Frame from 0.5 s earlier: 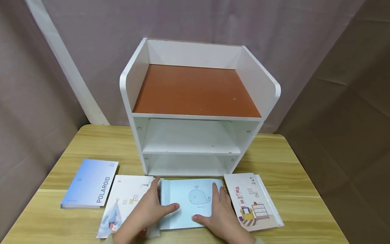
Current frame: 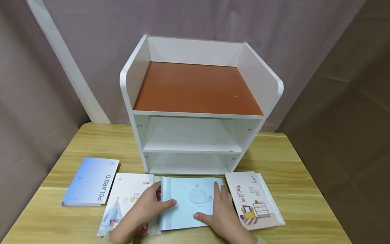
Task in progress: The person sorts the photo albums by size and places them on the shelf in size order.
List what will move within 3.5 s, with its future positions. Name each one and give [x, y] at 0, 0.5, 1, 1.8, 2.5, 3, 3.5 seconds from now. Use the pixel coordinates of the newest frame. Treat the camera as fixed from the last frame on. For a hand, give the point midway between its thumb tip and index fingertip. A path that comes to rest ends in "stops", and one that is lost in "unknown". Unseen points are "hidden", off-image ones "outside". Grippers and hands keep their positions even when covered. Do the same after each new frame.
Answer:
light blue whale album: [192, 203] [190, 202] [186, 200] [186, 194] [193, 178] [201, 151] [201, 135]
left hand: [177, 191] [175, 188] [169, 186] [162, 181] [163, 176] [167, 166] [167, 153]
right hand: [212, 197] [213, 194] [216, 189] [219, 188] [229, 181] [239, 159] [244, 143]

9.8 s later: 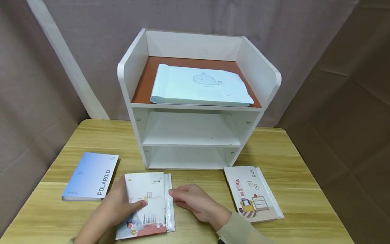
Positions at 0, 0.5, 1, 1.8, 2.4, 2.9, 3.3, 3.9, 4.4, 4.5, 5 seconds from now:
white album with teepee cover: [146, 204] [161, 203] [165, 200] [171, 181] [174, 161] [177, 155] [176, 149] [169, 142] [169, 143] [168, 142] [167, 136]
left hand: [145, 187] [153, 185] [155, 182] [161, 178] [164, 174] [167, 168] [166, 163] [161, 156] [160, 158] [160, 157] [162, 152]
right hand: [177, 193] [184, 194] [188, 190] [195, 175] [199, 158] [201, 153] [199, 158] [193, 167] [192, 165] [192, 164] [189, 159]

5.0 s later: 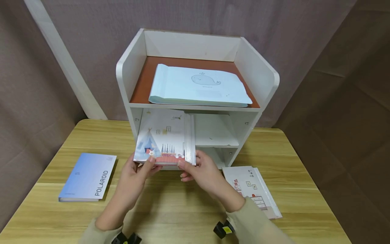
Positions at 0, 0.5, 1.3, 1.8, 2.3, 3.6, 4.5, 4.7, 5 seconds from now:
white album with teepee cover: [166, 136] [166, 132] [167, 127] stops
left hand: [160, 153] [163, 146] [163, 145] [171, 157] [189, 170] [238, 196] [243, 197] stops
right hand: [188, 159] [189, 153] [191, 148] [211, 160] [231, 169] [266, 177] [260, 181] [259, 181] [257, 181]

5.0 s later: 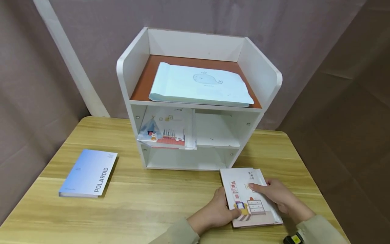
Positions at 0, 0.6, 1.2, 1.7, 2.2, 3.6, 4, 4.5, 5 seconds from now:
white album with armchair cover: [250, 197] [244, 199] [228, 184] [220, 175] [216, 172] [215, 151] [215, 140] [215, 138] [215, 136]
left hand: [243, 199] [234, 192] [221, 183] [216, 181] [214, 180] [209, 165] [211, 161] [212, 157] [212, 152]
right hand: [258, 184] [255, 182] [245, 168] [238, 159] [234, 160] [235, 165] [235, 154] [236, 151] [235, 157]

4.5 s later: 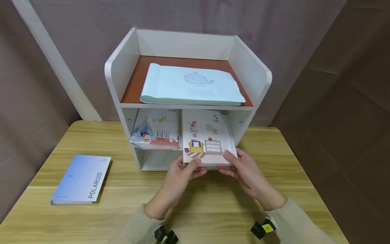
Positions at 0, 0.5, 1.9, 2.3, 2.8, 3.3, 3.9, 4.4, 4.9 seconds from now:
white album with armchair cover: [208, 137] [208, 135] [206, 127] stops
left hand: [206, 156] [207, 152] [204, 146] [203, 147] [200, 156] [185, 174] [133, 166] [96, 161] [96, 169]
right hand: [230, 149] [229, 155] [225, 145] [226, 150] [220, 157] [204, 167] [165, 178] [138, 177] [131, 178]

